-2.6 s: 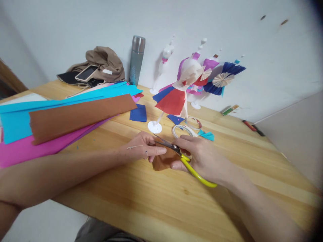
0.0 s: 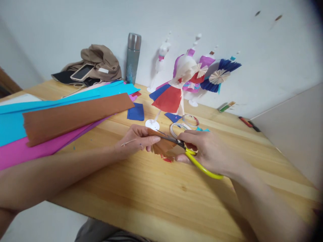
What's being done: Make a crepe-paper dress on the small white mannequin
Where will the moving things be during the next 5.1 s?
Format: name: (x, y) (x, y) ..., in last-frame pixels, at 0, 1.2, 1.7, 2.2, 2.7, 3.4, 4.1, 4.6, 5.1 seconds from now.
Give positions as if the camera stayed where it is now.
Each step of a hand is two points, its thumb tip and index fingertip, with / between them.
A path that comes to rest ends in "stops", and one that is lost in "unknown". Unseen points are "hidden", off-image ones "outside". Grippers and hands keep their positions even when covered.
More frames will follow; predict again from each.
scissors with red and yellow handles: (188, 149) (190, 144) (166, 174) (163, 177) (155, 175) stops
small brown crepe-paper triangle: (163, 146) (160, 140) (157, 133) (157, 136) (160, 140) (171, 135) (165, 141) (184, 117) (180, 113)
left hand: (162, 140)/(162, 143) (160, 135)/(152, 145) (155, 125)/(147, 140) (157, 128)/(149, 142) (161, 130)/(154, 140) (165, 141)/(167, 140) (167, 145)/(167, 143) (180, 123)/(175, 125) (166, 69)/(153, 80)
right hand: (171, 153)/(183, 151) (175, 146)/(191, 149) (162, 180)/(164, 170) (160, 186)/(152, 163) (166, 150)/(159, 147) (173, 139)/(174, 137) (170, 137)/(173, 139) (183, 112)/(186, 116) unknown

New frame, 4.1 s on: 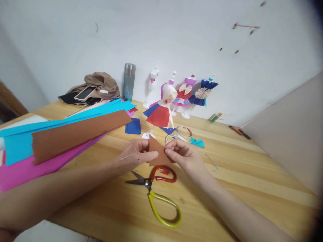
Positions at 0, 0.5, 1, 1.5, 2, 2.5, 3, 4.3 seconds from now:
small brown crepe-paper triangle: (159, 153) (172, 131) (170, 128) (168, 125) (169, 126) (171, 144) (164, 125) (160, 138)
left hand: (161, 157)/(161, 155) (170, 136)/(166, 138) (154, 96)/(145, 104) (151, 101)/(146, 107) (165, 120)/(158, 122) (169, 146)/(152, 134) (164, 125)/(151, 123) (153, 131)/(154, 128)
right hand: (163, 149)/(166, 151) (170, 127)/(174, 130) unknown

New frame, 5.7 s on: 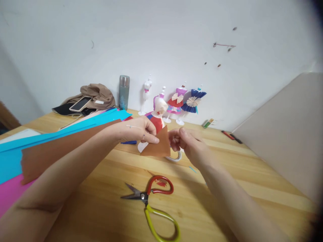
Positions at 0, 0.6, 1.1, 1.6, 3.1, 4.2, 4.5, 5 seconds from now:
small brown crepe-paper triangle: (159, 145) (158, 145) (162, 138) (159, 130) (161, 129) (170, 123) (174, 78) (132, 95)
left hand: (160, 144)/(147, 143) (161, 144)/(147, 142) (152, 150)/(141, 147) (150, 109)/(152, 111) (155, 133)/(156, 105) (142, 98)/(151, 102) (135, 87)/(141, 96) (134, 89)/(127, 96)
right hand: (176, 128)/(169, 141) (157, 144)/(165, 149) (162, 135)/(168, 139) (162, 126)/(167, 132) (162, 126)/(167, 132) (176, 120)/(179, 124) (179, 77)/(181, 83) (137, 85)/(144, 92)

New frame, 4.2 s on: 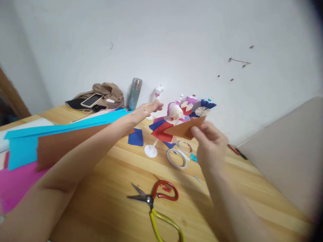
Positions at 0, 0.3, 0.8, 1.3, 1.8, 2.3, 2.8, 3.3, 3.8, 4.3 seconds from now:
small brown crepe-paper triangle: (186, 129) (198, 86) (156, 98) (153, 97) (152, 103) (149, 112) (153, 116) (182, 135) (177, 145) (170, 143)
small white mannequin in multicolored paneled dress: (167, 124) (167, 124) (167, 124) (170, 123) (168, 121) (167, 121) (167, 121) (171, 118) stops
left hand: (161, 101)/(166, 106) (155, 90)/(157, 99) (159, 93)/(151, 99) (154, 93)/(148, 99) (154, 99)/(145, 105) (150, 109)/(142, 113) (156, 112)/(150, 115) (186, 130)/(176, 137) (167, 112)/(156, 120) (168, 141)/(161, 138)
right hand: (192, 127)/(195, 132) (203, 86)/(205, 92) (164, 89)/(170, 96) (177, 97)/(179, 101) (178, 96)/(178, 100) (180, 96)/(177, 98) (191, 96)/(186, 97) (182, 132)/(184, 132) (179, 138)/(185, 142) (172, 138)/(177, 142)

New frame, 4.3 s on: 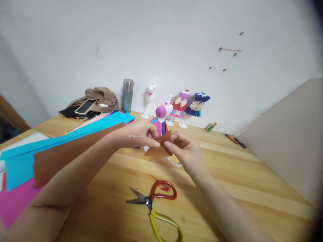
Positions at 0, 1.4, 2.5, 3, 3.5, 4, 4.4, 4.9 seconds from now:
small brown crepe-paper triangle: (162, 147) (165, 134) (170, 141) (166, 145) (166, 150) (169, 151) (169, 152) (175, 151)
right hand: (163, 141)/(169, 145) (168, 131)/(173, 132) (171, 136)/(177, 137) (167, 140)/(171, 141) (172, 139)/(172, 143) (173, 140)/(174, 143) (169, 142)/(172, 144) (181, 164)/(174, 150)

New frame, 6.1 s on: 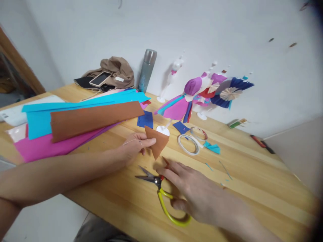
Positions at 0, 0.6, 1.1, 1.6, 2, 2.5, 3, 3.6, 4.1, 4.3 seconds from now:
scissors with red and yellow handles: (162, 186) (201, 154) (186, 158) (199, 160) (192, 163) stops
small brown crepe-paper triangle: (158, 142) (158, 140) (165, 156) (163, 148) stops
left hand: (159, 140)/(153, 147) (161, 138)/(160, 140) (170, 154)/(170, 159) (164, 142)/(164, 151) (163, 138)/(163, 147) (163, 139)/(163, 149) (163, 140)/(162, 150) (163, 140)/(164, 149) (165, 147)/(166, 149) (164, 148)/(165, 150)
right hand: (172, 189)/(159, 178) (188, 163)/(190, 148) (171, 154)/(175, 148) (187, 168)/(177, 146) (180, 168)/(171, 146) (181, 169)/(173, 151) (180, 169)/(177, 159) (180, 168)/(173, 157) (180, 168)/(176, 160) (180, 169)/(176, 160)

